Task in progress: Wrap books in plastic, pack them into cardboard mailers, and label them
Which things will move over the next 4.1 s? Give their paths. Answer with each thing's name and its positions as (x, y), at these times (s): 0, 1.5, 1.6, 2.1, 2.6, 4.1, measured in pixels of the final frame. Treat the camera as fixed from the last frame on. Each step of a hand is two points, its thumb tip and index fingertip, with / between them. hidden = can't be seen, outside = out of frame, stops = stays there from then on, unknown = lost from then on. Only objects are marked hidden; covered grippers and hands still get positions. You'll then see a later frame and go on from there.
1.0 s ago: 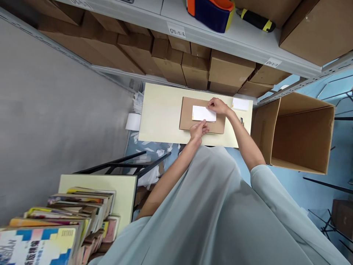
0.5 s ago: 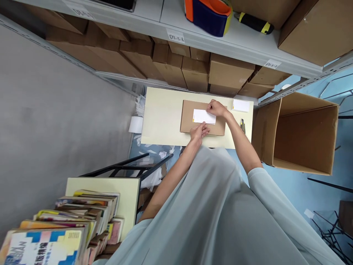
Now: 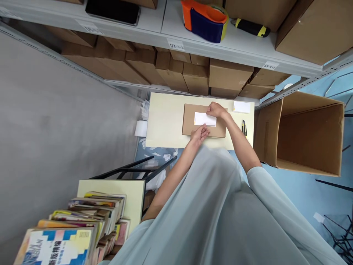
left hand: (206, 124)/(205, 126) (206, 126)/(207, 116) (206, 126)/(207, 116) (205, 121)/(201, 110) stops
right hand: (209, 114)/(209, 115) (210, 133)/(208, 124) (213, 133)/(212, 124) (211, 131)/(211, 120) (208, 123)/(209, 113) (213, 121)/(216, 112)

